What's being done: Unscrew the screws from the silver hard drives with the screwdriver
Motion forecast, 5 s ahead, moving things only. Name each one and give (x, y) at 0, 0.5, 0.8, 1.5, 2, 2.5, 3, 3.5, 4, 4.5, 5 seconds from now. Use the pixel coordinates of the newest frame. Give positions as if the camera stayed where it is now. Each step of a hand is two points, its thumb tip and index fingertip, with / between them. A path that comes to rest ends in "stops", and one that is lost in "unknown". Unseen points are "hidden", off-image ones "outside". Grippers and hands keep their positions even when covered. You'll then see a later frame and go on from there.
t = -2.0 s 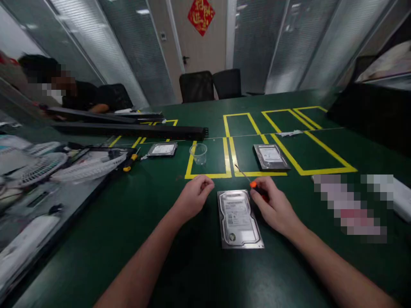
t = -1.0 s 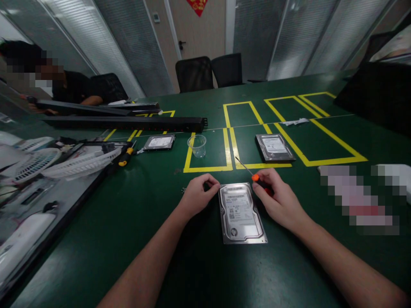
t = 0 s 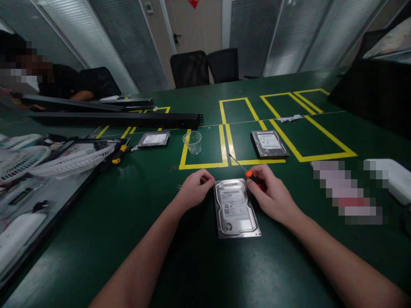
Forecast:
orange and black screwdriver: (248, 173) (248, 173) (247, 173) (247, 172) (247, 173) (247, 173) (248, 173) (248, 172) (247, 169) (251, 138) (223, 160)
right hand: (248, 180)/(248, 176) (248, 180)/(247, 177) (247, 180)/(247, 177) (248, 180)/(248, 177) (248, 180)/(247, 176) (248, 180)/(247, 176) (248, 181)/(248, 177) (248, 180)/(248, 177) (252, 180)/(248, 172) (254, 138)/(263, 119) (221, 161)/(221, 146)

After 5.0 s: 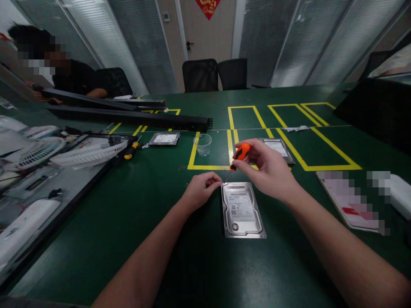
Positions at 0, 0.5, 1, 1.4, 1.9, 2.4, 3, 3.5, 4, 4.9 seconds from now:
right hand: (234, 163)/(234, 149) (231, 165)/(230, 152) (231, 165)/(229, 146) (230, 165)/(229, 146) (230, 164)/(228, 142) (228, 154)/(221, 144) (224, 155)/(225, 150) stops

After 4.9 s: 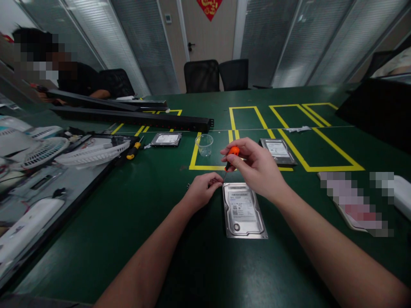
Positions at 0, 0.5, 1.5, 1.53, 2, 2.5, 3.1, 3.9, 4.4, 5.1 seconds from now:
right hand: (227, 156)/(227, 151) (227, 157)/(226, 150) (226, 159)/(224, 152) (226, 158)/(224, 151) (227, 158)/(222, 150) (228, 156)/(223, 150) (230, 150)/(222, 150) (226, 154)/(236, 150) (226, 154)/(236, 150) (234, 147)/(223, 152)

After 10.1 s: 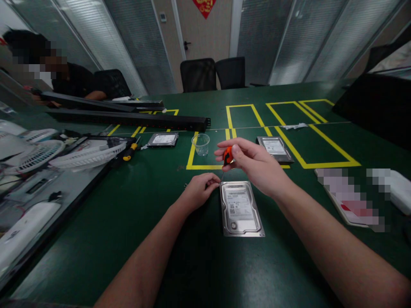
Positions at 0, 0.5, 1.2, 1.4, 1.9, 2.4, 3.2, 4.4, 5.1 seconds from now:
orange and black screwdriver: (227, 160) (226, 161) (242, 150) (270, 143) (283, 176) (286, 171) stops
left hand: (218, 184)/(221, 185) (218, 184)/(221, 185) (199, 170)/(202, 169) (186, 174)/(186, 175) (191, 184)/(189, 186) (230, 182)/(230, 186) (247, 180)/(246, 184) (248, 179)/(246, 184) (248, 181)/(244, 188)
right hand: (228, 147)/(220, 149) (218, 158)/(223, 156) (241, 139)/(245, 138) (273, 128)/(276, 127) (275, 181)/(283, 169) (278, 175)/(283, 165) stops

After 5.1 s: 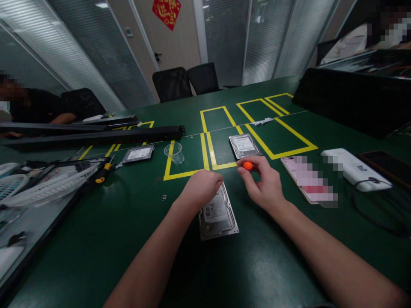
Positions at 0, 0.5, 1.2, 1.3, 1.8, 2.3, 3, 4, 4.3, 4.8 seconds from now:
orange and black screwdriver: (246, 165) (246, 165) (235, 144) (236, 147) (231, 163) (230, 163) (228, 163) (219, 160) (217, 158) (215, 158)
left hand: (221, 181)/(220, 189) (221, 181)/(222, 187) (204, 201)/(199, 183) (206, 201)/(200, 184) stops
right hand: (240, 169)/(241, 164) (241, 170)/(241, 164) (245, 118)/(237, 130) (241, 122)/(236, 138) (234, 141)/(233, 155) (232, 143)/(232, 156) (228, 140)/(228, 155) (214, 142)/(218, 149) (216, 138)/(211, 150) (214, 138)/(208, 149)

